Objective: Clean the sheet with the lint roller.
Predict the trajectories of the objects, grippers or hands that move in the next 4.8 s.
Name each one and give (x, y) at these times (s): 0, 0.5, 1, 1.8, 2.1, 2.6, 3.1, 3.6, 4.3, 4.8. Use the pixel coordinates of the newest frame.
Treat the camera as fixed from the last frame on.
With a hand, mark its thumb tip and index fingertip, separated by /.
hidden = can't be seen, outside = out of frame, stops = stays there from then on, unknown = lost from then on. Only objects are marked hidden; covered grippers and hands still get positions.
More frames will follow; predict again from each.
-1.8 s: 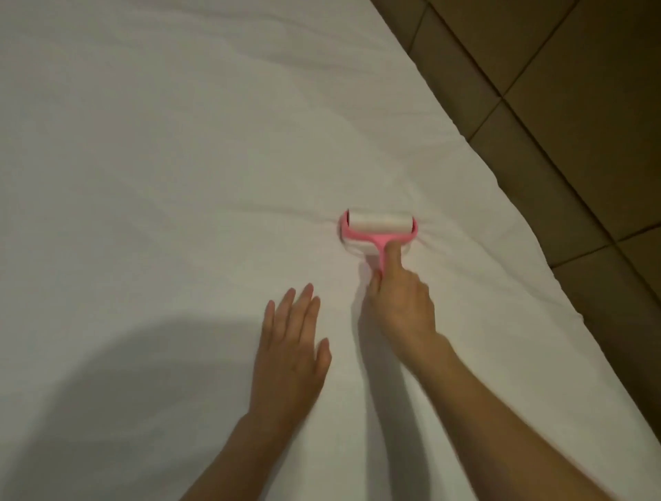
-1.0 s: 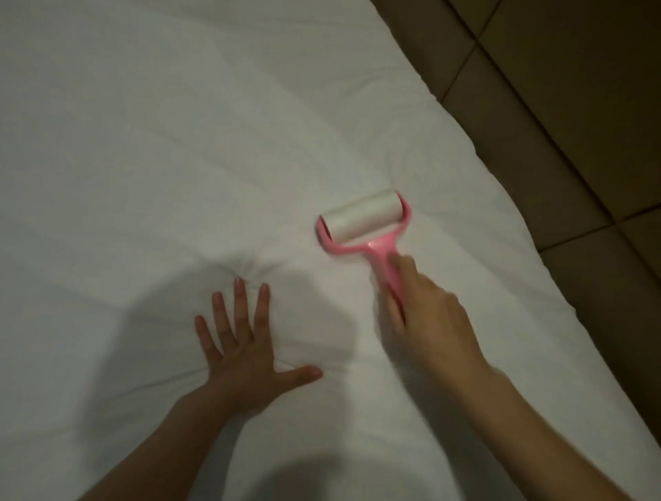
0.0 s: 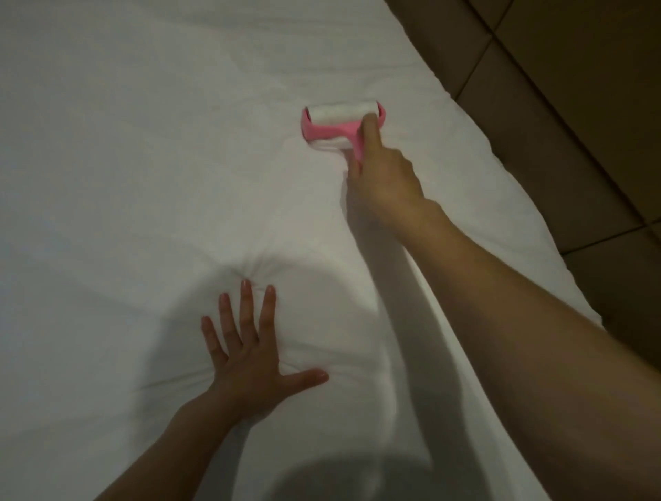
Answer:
pink lint roller: (344, 126) (389, 393) (244, 119) (363, 464) (150, 376) (10, 189) (217, 405) outside (90, 259) (89, 182)
left hand: (330, 377)/(264, 281) (254, 398)/(256, 349) (244, 398)/(242, 351) (154, 463)/(152, 405) (97, 459)/(83, 408) (108, 457)/(94, 401) (89, 462)/(83, 407) (5, 434)/outside (18, 323)/outside (43, 320)/(16, 305)
right hand: (357, 156)/(365, 108) (398, 466)/(404, 417) (259, 145)/(260, 95) outside (165, 443)/(165, 390) (37, 212)/(22, 160) (244, 472)/(240, 419) (34, 271)/outside (112, 281)/(104, 253) (99, 187)/(129, 192)

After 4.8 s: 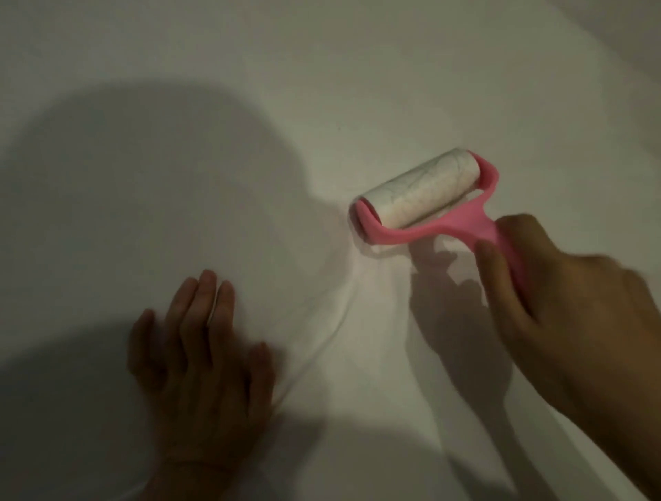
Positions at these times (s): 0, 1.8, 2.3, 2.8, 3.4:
pink lint roller: (442, 212) hidden (290, 128) (378, 171) hidden
left hand: (251, 332)/(216, 283) (240, 341)/(221, 280) stops

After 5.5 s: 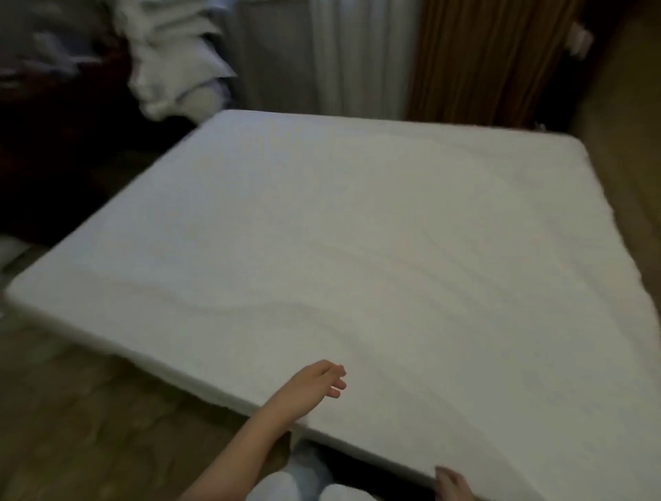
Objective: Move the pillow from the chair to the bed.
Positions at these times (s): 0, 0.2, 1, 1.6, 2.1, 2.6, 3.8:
left hand: (340, 367)/(348, 375) (234, 365)/(244, 372) outside outside outside outside (88, 62)/(95, 67)

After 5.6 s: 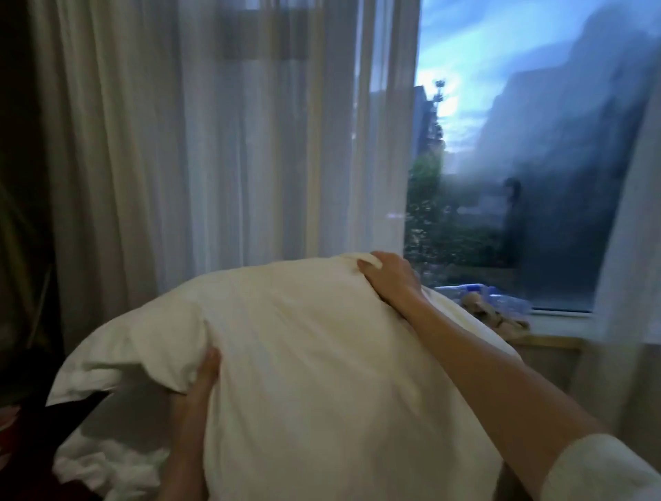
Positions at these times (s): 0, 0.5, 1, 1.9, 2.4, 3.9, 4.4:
white pillow: (325, 377) outside hidden hidden outside outside hidden
right hand: (361, 259)/(364, 259) outside unknown

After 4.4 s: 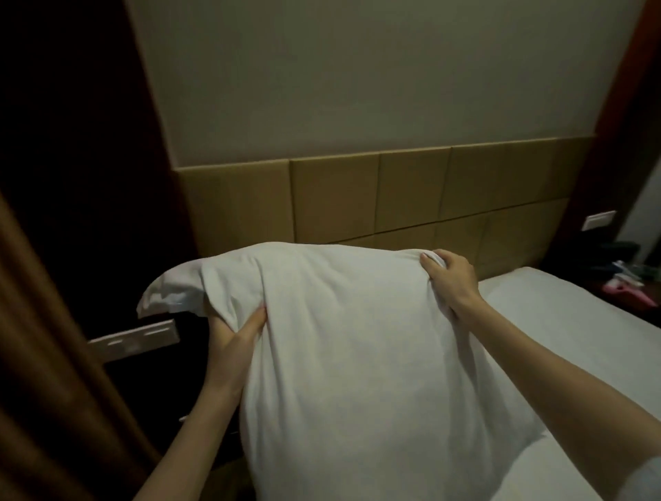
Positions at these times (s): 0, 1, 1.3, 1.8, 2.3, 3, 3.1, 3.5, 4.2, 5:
white pillow: (362, 367) (400, 299) (373, 314) (374, 328) (381, 335) (420, 312) (425, 311) (409, 323) (390, 334) (381, 333)
left hand: (266, 299)/(223, 274) (394, 245)/(400, 227) (392, 266)/(409, 253) (343, 319)/(351, 314) (385, 300)/(386, 295) (410, 283)/(408, 285) (413, 281)/(410, 281) (402, 315)/(409, 313) (324, 333)/(329, 320) (303, 336)/(302, 340)
right hand: (423, 251)/(420, 255) (498, 281)/(498, 290) (444, 335)/(455, 348) (398, 357)/(393, 361) (444, 351)/(461, 367) (472, 313)/(487, 318) (481, 312)/(499, 319) (425, 330)/(435, 328) (360, 402)/(379, 415) (347, 409)/(350, 402)

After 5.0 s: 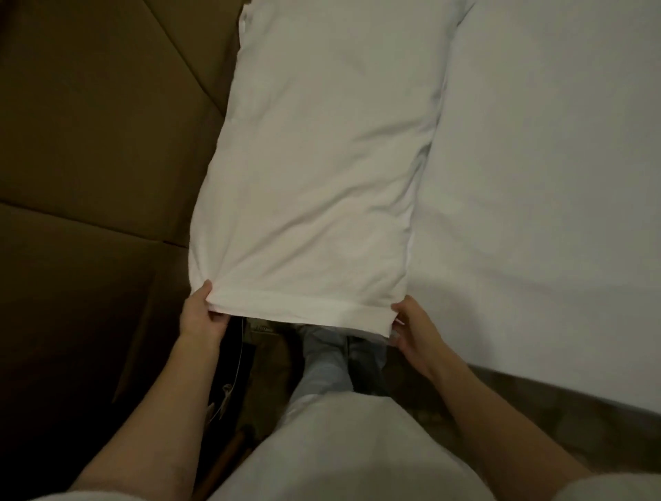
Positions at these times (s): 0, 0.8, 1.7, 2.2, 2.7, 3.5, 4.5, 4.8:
white pillow: (320, 160) (332, 97) (349, 58) (338, 91) (332, 69) (317, 98) (332, 239) (332, 239)
left hand: (218, 280)/(219, 279) (292, 183)/(290, 157) (379, 59)/(382, 34) outside outside (322, 142)/(318, 113) (549, 457)/(540, 424) outside
right hand: (389, 306)/(383, 295) (398, 233)/(397, 252) (427, 66)/(440, 43) outside (417, 29)/(459, 20) (344, 149)/(353, 122) outside/(557, 478) outside

